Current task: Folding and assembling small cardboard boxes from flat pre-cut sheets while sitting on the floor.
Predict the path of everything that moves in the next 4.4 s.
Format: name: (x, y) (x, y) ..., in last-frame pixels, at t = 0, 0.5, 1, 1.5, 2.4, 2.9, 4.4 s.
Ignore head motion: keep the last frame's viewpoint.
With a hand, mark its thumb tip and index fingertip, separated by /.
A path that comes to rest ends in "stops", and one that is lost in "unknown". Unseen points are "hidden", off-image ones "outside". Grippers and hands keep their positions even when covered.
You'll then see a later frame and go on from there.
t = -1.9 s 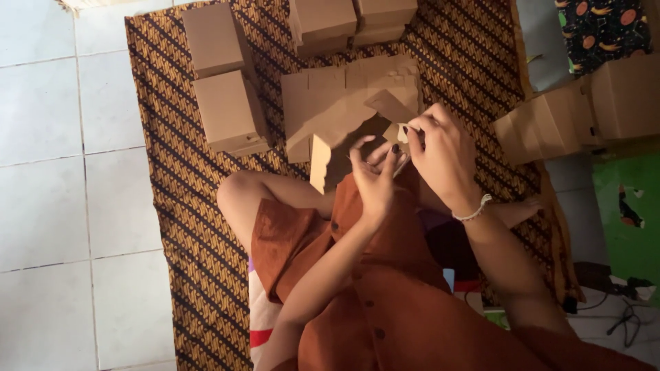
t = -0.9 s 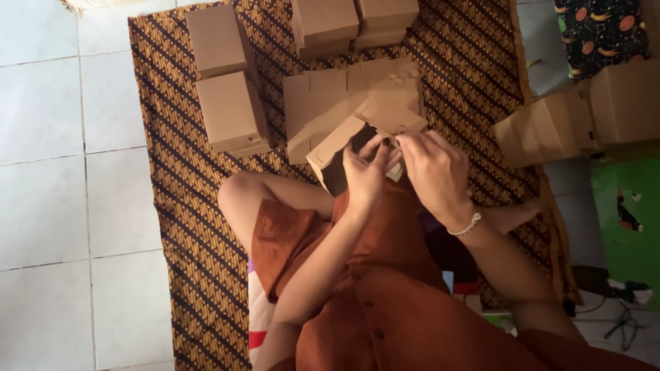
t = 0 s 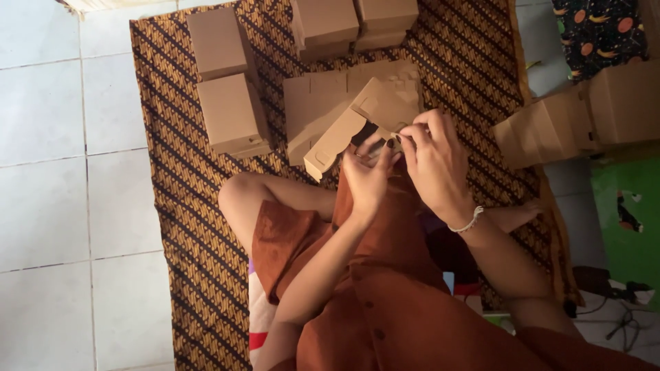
small brown cardboard box: (364, 128) (365, 124) (361, 127) (358, 117) (392, 73) (413, 83) (356, 119)
left hand: (386, 145)/(359, 136) (385, 146)/(348, 134) (383, 143)/(350, 135) (384, 135)/(350, 134) (390, 158)/(404, 136) (332, 162)/(292, 115) (343, 145)/(309, 113)
right hand: (401, 137)/(409, 139) (396, 139)/(403, 140) (396, 134)/(404, 142) (397, 168)/(390, 156) (414, 99)/(443, 45) (458, 100)/(489, 81) (415, 142)/(405, 105)

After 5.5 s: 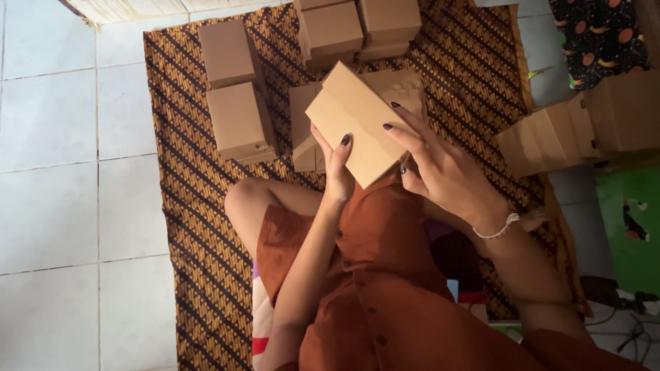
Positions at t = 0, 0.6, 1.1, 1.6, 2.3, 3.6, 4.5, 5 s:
small brown cardboard box: (361, 124) (358, 129) (368, 135) (369, 162) (378, 128) outside outside outside
pre-cut cardboard box sheet: (397, 91) (397, 91) (397, 91) (397, 91) (397, 91) (397, 91) (397, 91) (374, 104)
left hand: (350, 142)/(317, 111) (352, 143)/(317, 111) (360, 149)/(324, 121) (326, 145)/(335, 114) (336, 133)/(328, 100) (343, 191)/(334, 186) (338, 192)/(331, 190) (341, 200)/(333, 194)
right hand: (404, 163)/(388, 127) (399, 167)/(382, 136) (380, 171)/(391, 146) (395, 187)/(385, 202) (388, 171)/(431, 111) outside (415, 118)/(436, 101) (408, 152)/(429, 147)

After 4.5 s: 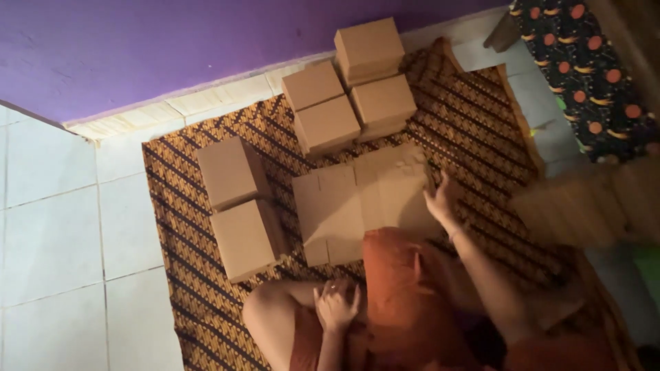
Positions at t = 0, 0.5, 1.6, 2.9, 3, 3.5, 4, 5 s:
pre-cut cardboard box sheet: (361, 203) (379, 225) (398, 244) outside outside outside outside outside
left hand: (357, 287)/(350, 284) (361, 295)/(351, 287) (360, 304)/(354, 295) (420, 321)/(443, 311) (417, 320)/(444, 311) (422, 339)/(395, 338) (415, 321)/(416, 315) (428, 314)/(432, 305)
right hand: (424, 188)/(443, 169) (422, 223)/(443, 215) (462, 184)/(459, 172) (477, 305)/(474, 272) (467, 288)/(458, 277) (461, 283)/(458, 288) (474, 311)/(470, 318) (461, 304)/(465, 310)

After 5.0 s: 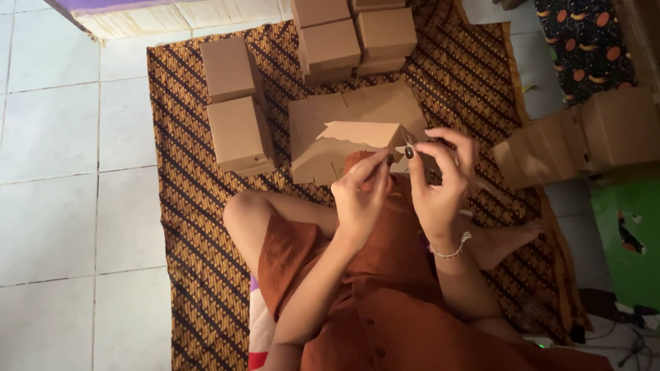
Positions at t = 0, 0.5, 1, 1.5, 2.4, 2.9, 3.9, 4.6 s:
pre-cut cardboard box sheet: (387, 142) (385, 143) (383, 140) (374, 136) (448, 128) (399, 168) (403, 139) (394, 155)
left hand: (384, 163)/(389, 153) (388, 163)/(384, 151) (385, 166)/(381, 148) (380, 160)/(370, 142) (438, 224)/(445, 219) (404, 177)/(399, 191) (412, 203)/(413, 214) (414, 196)/(420, 197)
right hand: (413, 146)/(415, 150) (402, 149)/(404, 153) (404, 156)/(404, 156) (378, 179)/(375, 165) (453, 207)/(486, 203) (399, 240)/(415, 195) (428, 196)/(434, 199) (426, 195)/(430, 176)

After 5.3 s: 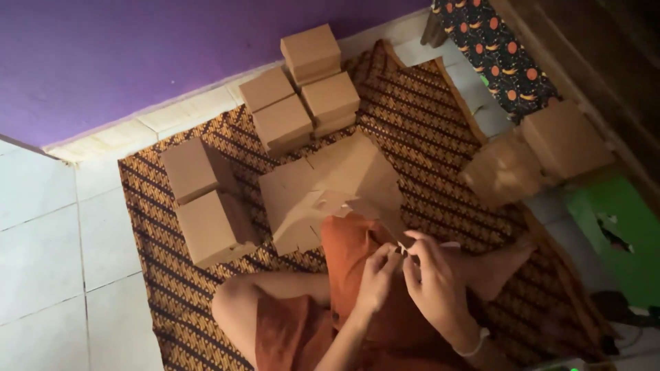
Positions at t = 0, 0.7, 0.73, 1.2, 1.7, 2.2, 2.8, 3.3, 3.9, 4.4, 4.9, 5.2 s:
pre-cut cardboard box sheet: (369, 216) (362, 217) (359, 215) (342, 219) (332, 225) (331, 214) (330, 218) (330, 216) (329, 218) (330, 213) (355, 206) (360, 209)
left hand: (396, 255)/(404, 261) (389, 251)/(391, 262) (389, 250)/(390, 261) (379, 241)/(386, 243) (376, 244)/(386, 248) (376, 244)/(385, 244) (378, 244)/(385, 244) (378, 244)/(386, 245) (378, 244)/(386, 245) (384, 257)/(388, 247) (384, 253)/(384, 239) (385, 255)/(386, 241)
right hand: (409, 265)/(411, 252) (412, 245)/(415, 249) (410, 243)/(414, 248) (399, 240)/(406, 243) (394, 247)/(397, 249) (395, 246)/(399, 247) stops

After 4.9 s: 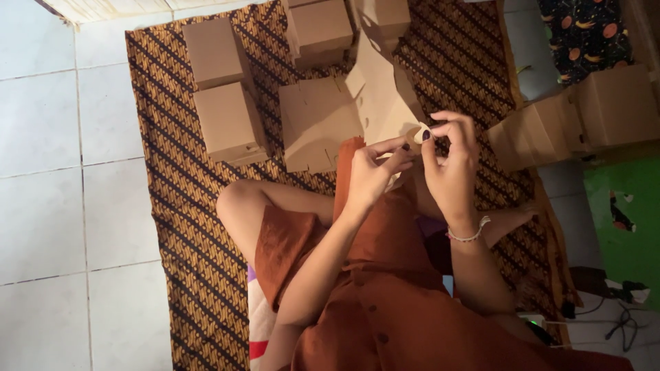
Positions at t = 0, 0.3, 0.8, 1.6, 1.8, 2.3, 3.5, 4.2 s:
pre-cut cardboard box sheet: (384, 95) (389, 98) (374, 98) (379, 100) (390, 104) (380, 99) (344, 139) (363, 133)
left hand: (403, 151)/(403, 140) (404, 152)/(405, 141) (406, 150)/(406, 140) (404, 146)/(405, 138) (403, 137)/(403, 128) (391, 139)/(392, 143) (288, 154)/(308, 149) (375, 177)/(358, 148)
right hand: (428, 132)/(432, 136) (425, 134)/(429, 137) (423, 134)/(428, 138) (423, 131)/(424, 133) (417, 139)/(420, 141) (393, 161)/(391, 151) (395, 185)/(422, 144) (452, 152)/(449, 158)

